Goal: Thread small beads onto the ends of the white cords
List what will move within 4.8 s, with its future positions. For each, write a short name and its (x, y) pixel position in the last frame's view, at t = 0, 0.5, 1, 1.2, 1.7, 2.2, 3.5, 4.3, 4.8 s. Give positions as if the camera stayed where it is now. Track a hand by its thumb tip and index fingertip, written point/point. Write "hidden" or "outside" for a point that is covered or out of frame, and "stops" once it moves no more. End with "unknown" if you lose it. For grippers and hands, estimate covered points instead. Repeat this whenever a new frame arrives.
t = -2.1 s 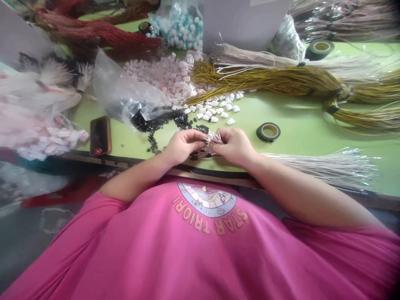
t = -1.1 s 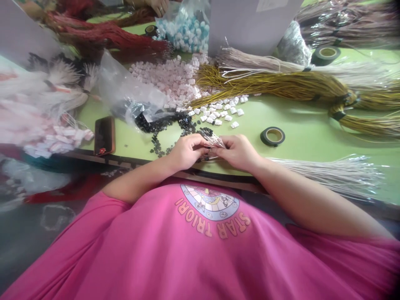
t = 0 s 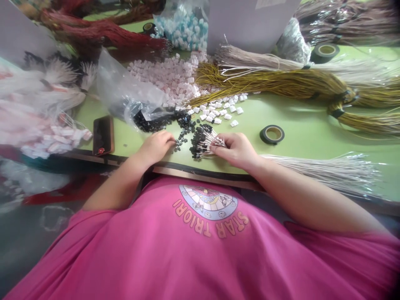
left hand: (174, 141)/(174, 143) (171, 140)/(174, 138) (170, 141)/(174, 142) (171, 138)/(176, 138) (173, 143)/(176, 143) (204, 139)/(204, 140) (209, 149)/(209, 148) (206, 148)/(206, 144) (207, 150)/(207, 148)

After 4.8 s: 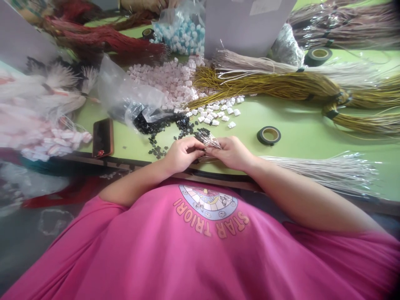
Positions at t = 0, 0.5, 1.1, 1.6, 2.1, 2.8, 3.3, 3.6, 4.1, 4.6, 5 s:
left hand: (205, 151)/(205, 150) (174, 140)/(177, 136) (198, 149)/(198, 145) (204, 149)/(203, 144) (204, 149)/(203, 145) (193, 156)/(195, 153) (180, 137)/(183, 135) (175, 136)/(179, 136) (176, 137)/(180, 137) (204, 150)/(202, 146) (206, 148)/(203, 145)
right hand: (207, 150)/(210, 156) (213, 150)/(214, 150) (213, 148)/(218, 154) (210, 147)/(220, 154) (209, 146)/(218, 154) (209, 149)/(214, 153) (213, 150)/(215, 151) (212, 150)/(213, 152) (212, 150)/(212, 153) (210, 149)/(213, 153) (212, 148)/(220, 153)

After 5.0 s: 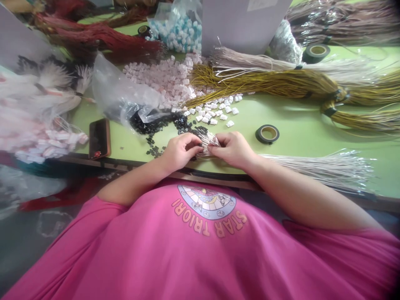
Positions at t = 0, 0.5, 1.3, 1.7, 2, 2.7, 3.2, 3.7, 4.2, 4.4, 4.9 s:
left hand: (204, 148)/(201, 145) (203, 148)/(203, 144) (198, 154)/(199, 151) (178, 135)/(182, 132) (179, 134)/(182, 134) (202, 149)/(203, 144) (205, 152)/(205, 150) (206, 154)/(207, 153) (188, 150)/(192, 146) (181, 135)/(182, 131) (193, 142)/(193, 138)
right hand: (210, 148)/(218, 152) (210, 148)/(214, 152) (208, 148)/(209, 149) (210, 149)/(212, 151) (211, 149)/(211, 154) (212, 150)/(218, 153) (210, 152)/(218, 155) (209, 153)/(216, 156) (207, 154)/(206, 155) (206, 153)/(207, 156) (209, 149)/(209, 153)

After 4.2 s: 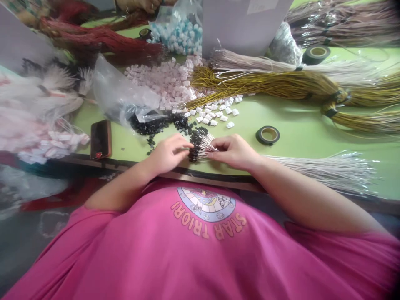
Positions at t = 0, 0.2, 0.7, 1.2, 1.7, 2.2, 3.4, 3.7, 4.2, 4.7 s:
left hand: (188, 151)/(193, 147) (181, 136)/(182, 132) (193, 143)/(194, 139) (202, 148)/(203, 146) (204, 150)/(204, 145) (203, 150)/(203, 146) (178, 138)/(180, 136) (178, 140)/(181, 140) (178, 136)/(181, 136) (203, 150)/(202, 143)

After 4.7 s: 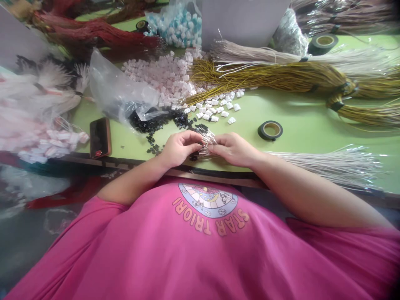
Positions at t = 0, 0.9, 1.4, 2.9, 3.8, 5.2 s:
left hand: (203, 147)/(202, 140) (205, 149)/(204, 145) (206, 152)/(206, 150) (198, 150)/(195, 145) (207, 153)/(202, 149) (179, 127)/(180, 128)

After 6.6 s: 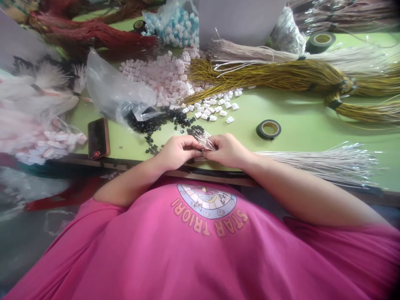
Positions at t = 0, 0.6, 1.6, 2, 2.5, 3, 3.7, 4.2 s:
left hand: (203, 154)/(203, 151) (186, 154)/(189, 149) (193, 150)/(191, 144) (199, 149)/(194, 144) (200, 150)/(195, 146) (199, 149)/(196, 143) (199, 150)/(200, 146) (201, 155)/(201, 153)

